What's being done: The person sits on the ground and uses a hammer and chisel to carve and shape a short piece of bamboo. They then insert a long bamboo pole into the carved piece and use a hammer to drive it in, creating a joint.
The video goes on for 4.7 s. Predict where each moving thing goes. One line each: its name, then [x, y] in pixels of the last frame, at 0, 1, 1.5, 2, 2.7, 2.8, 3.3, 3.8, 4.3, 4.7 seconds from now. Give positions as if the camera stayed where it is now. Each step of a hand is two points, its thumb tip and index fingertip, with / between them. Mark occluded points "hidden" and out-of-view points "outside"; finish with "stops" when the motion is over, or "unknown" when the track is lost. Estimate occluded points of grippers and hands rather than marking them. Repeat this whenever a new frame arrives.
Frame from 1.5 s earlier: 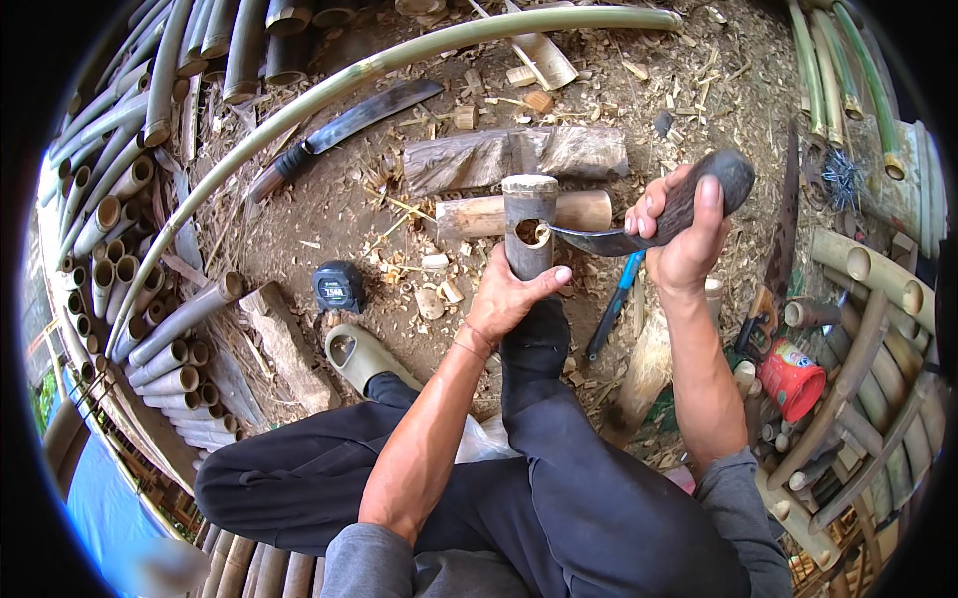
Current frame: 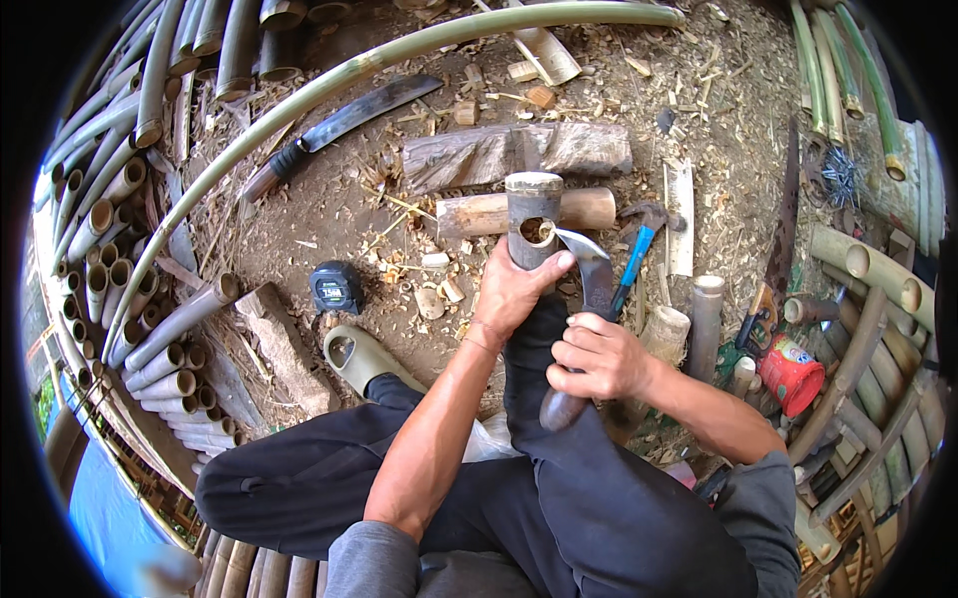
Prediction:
short brown bamboo tube with hole: [533, 251] [533, 252] [537, 241] [535, 240] [526, 277] [540, 278] [536, 218] [532, 243] stops
curved carving knife with dark handle: [591, 317] [633, 293] [632, 194] [788, 305] [797, 447] [799, 452] [814, 361] [619, 232] [632, 225] [650, 213]
left hand: [569, 258]/[544, 239] [552, 263]/[538, 243] [558, 228]/[533, 248] [566, 266]/[500, 245] [558, 257]/[515, 230] [567, 253]/[515, 230] [570, 239]/[504, 222] [567, 251]/[535, 226] [563, 252]/[536, 225] [549, 256]/[537, 227]
right hand: [565, 380]/[560, 371] [620, 298]/[627, 277] [630, 153]/[632, 152] [774, 280]/[792, 269] [806, 435]/[812, 432] [806, 439]/[817, 433] [807, 352]/[819, 317] [586, 236]/[602, 209] [604, 215]/[620, 198] [645, 191]/[645, 194]

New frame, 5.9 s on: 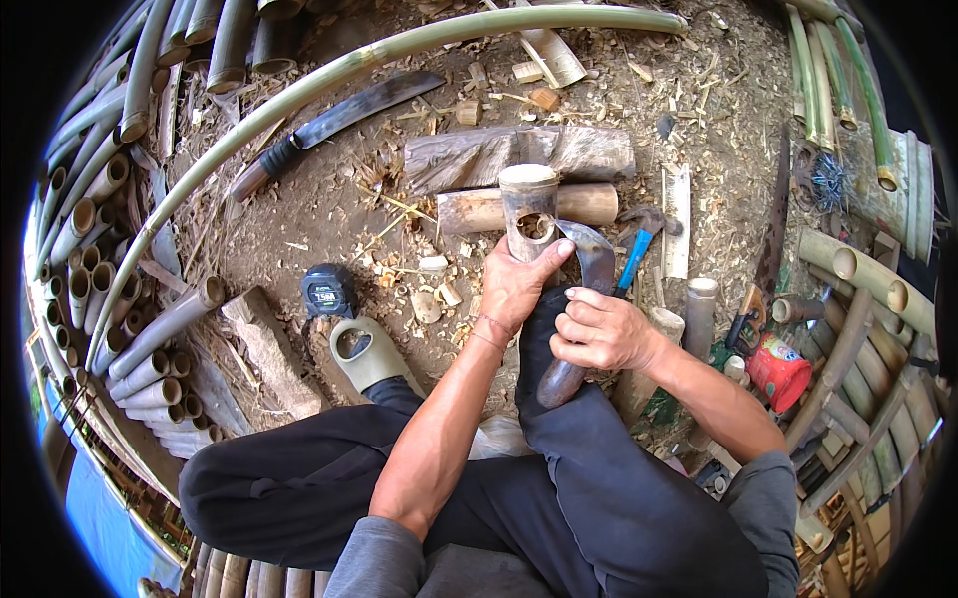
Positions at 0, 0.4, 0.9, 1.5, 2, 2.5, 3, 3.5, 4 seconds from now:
short brown bamboo tube with hole: [530, 244] [532, 241] [535, 238] [532, 238] [525, 251] [528, 235] [581, 214] [802, 324] [674, 324]
curved carving knife with dark handle: [587, 311] [576, 334] [573, 305] [627, 188] [638, 175] [705, 135] [700, 127] stops
left hand: [568, 246]/[548, 236] [544, 267]/[542, 240] [549, 250]/[544, 240] [555, 231]/[540, 239] [557, 270]/[512, 258] [555, 260]/[506, 259] [666, 272]/[591, 151] [824, 412]/[882, 398] [684, 289]/[667, 283]
right hand: [568, 346]/[562, 341] [566, 383]/[555, 369] [564, 353]/[556, 345] [600, 163]/[609, 160] [605, 171]/[629, 122] [686, 155]/[704, 115] [635, 371]/[721, 290] [689, 353]/[740, 323] [642, 371]/[702, 350]

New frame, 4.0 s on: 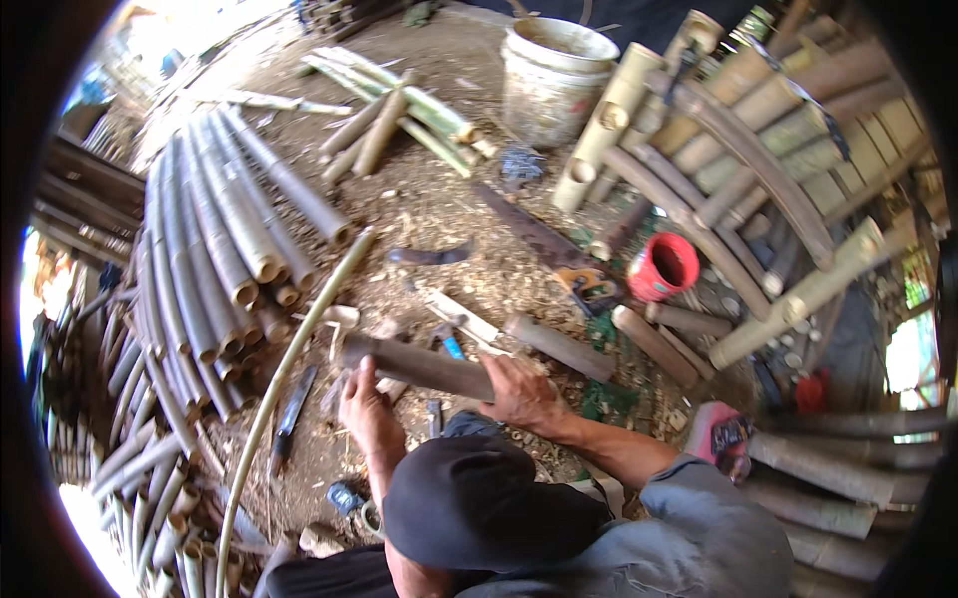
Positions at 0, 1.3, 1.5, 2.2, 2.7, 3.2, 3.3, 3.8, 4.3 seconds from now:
short brown bamboo tube with hole: [422, 368] [741, 280] [710, 322] [537, 293] [538, 294] [550, 301] [553, 298] [484, 339] [248, 539]
long pale green bamboo pole: [284, 366] [284, 366] [221, 440] [257, 337] [322, 346] [322, 334] [316, 330] [249, 431] [252, 516]
left hand: [367, 359]/[373, 362] [317, 418]/[324, 425] [259, 449]/[266, 455] [294, 454]/[288, 444] [330, 477]/[325, 468] [330, 460]/[324, 454] [332, 460]/[324, 452] [360, 434]/[333, 426] [250, 524]/[256, 525]
right hand: [484, 400]/[490, 356] [775, 290]/[788, 265] [718, 327]/[718, 333] [537, 329]/[553, 297] [541, 331]/[553, 286] [553, 335]/[568, 289] [555, 332]/[572, 286] [499, 376]/[502, 329] [349, 442]/[324, 427]

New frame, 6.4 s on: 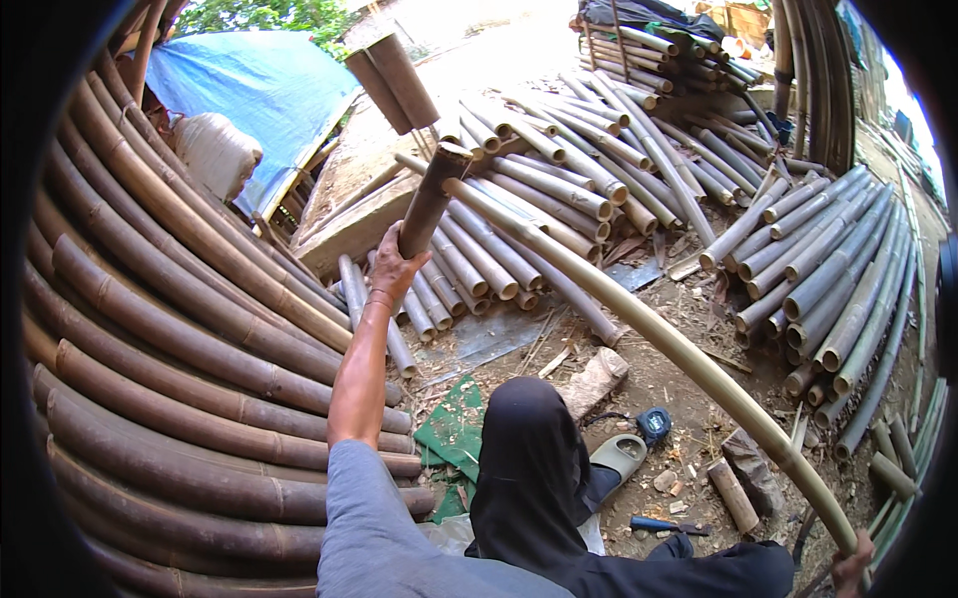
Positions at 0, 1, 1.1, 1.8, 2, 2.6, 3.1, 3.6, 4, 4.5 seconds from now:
short brown bamboo tube with hole: [428, 205] [797, 249] [791, 250] [667, 334] [660, 350] [739, 358] [694, 339] [674, 347] [674, 352] [672, 365]
long pale green bamboo pole: [644, 318] [808, 333] [800, 328] [742, 311] [750, 324] [819, 289] [748, 278] [735, 274] [732, 281] [726, 288]
thick worn wooden log mallet: outside outside outside outside outside outside outside [806, 483] [822, 439] [794, 439]
left hand: [430, 254]/[407, 224] [752, 243]/[812, 218] [744, 242]/[803, 219] [626, 342]/[668, 309] [635, 382]/[671, 320] [841, 322]/[821, 296] [669, 368]/[688, 322] [655, 375]/[668, 331] [657, 379]/[668, 337] [653, 385]/[666, 347]
right hand: [845, 547]/[853, 541] [766, 367]/[778, 343] [755, 383]/[768, 345] [774, 344]/[764, 329] [776, 358]/[765, 348] [790, 545]/[816, 538] outside [796, 458]/[836, 398] [816, 411]/[847, 350] [778, 433]/[819, 365]

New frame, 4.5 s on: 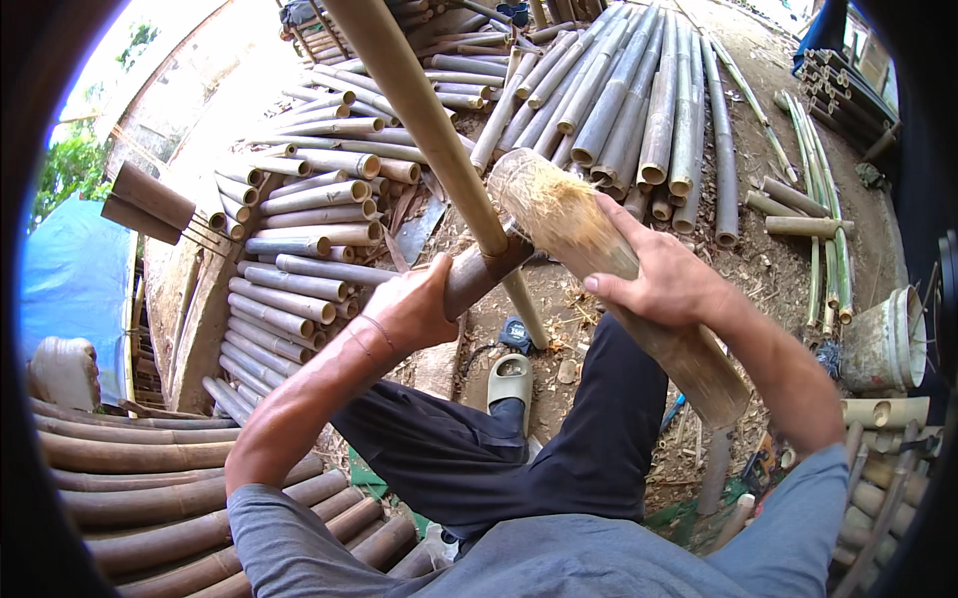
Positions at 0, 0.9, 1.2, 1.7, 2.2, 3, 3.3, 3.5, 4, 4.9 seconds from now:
short brown bamboo tube with hole: [457, 292] [458, 328] [470, 329] [474, 322] [560, 332] [626, 350] [646, 346] [653, 347] [610, 336] [578, 316]
long pale green bamboo pole: [463, 191] [457, 212] [454, 220] [427, 215] [497, 250] [551, 301] [560, 301] [567, 295] [552, 277] [592, 255]
thick worn wooden log mallet: [621, 281] [629, 307] [684, 294] [708, 411] [694, 393] stops
left hand: [451, 321]/[440, 281] [466, 353]/[455, 312] [474, 352]/[469, 281] [485, 346]/[469, 257] [577, 358]/[548, 288] [639, 368]/[613, 317] [654, 370]/[630, 319] [656, 373]/[641, 313] [618, 366]/[604, 311] [592, 332]/[582, 313]
right hand: [598, 286]/[609, 194] [596, 306]/[605, 219] [680, 318]/[702, 246] [683, 404]/[712, 374] [684, 375]/[694, 358] [721, 365]/[728, 352] [720, 385]/[725, 376] [714, 396]/[719, 386] [719, 390]/[730, 380] [727, 383]/[740, 372]

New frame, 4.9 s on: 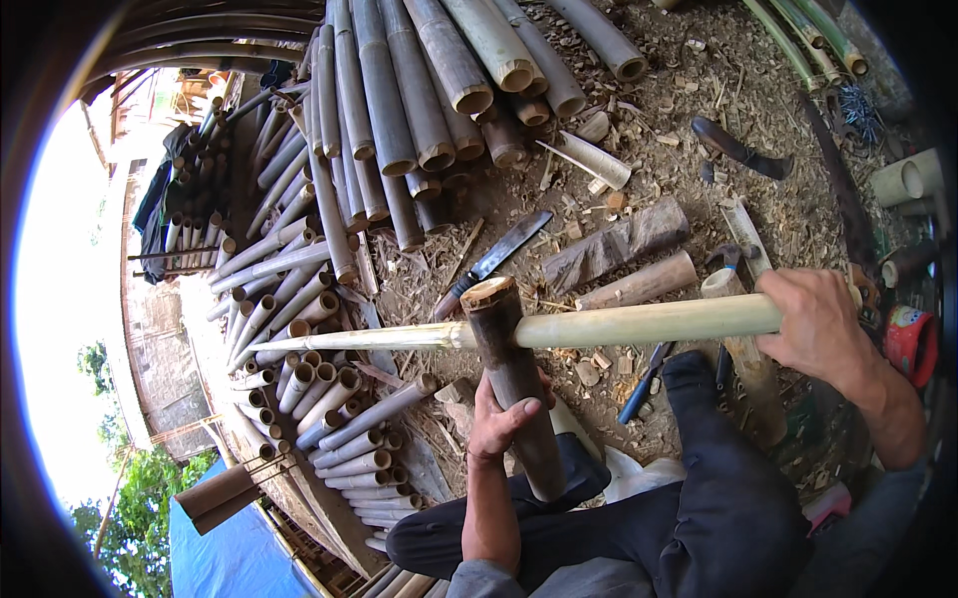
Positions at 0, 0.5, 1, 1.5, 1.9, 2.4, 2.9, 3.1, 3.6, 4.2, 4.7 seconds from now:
short brown bamboo tube with hole: [515, 386] [511, 379] [513, 376] [511, 371] [387, 378] [305, 441] [376, 392] [429, 366] [438, 384] [407, 378] [307, 414]
long pale green bamboo pole: [457, 335] [439, 320] [443, 321] [442, 330] [300, 294] [142, 426] [291, 367] [368, 314] [394, 336] [410, 330] [432, 372]
left hand: [535, 405]/[525, 361] [526, 373]/[499, 330] [532, 361]/[490, 325] [532, 357]/[484, 332] [412, 372]/[318, 332] [258, 390]/[228, 331] [372, 349]/[322, 337] [449, 342]/[413, 331] [447, 344]/[424, 341] [428, 330]/[388, 338] [305, 395]/[293, 402]
right hand: [762, 326]/[774, 301] [780, 302]/[787, 280] [763, 297]/[771, 277] [758, 343]/[757, 324] [787, 292]/[793, 254] unknown

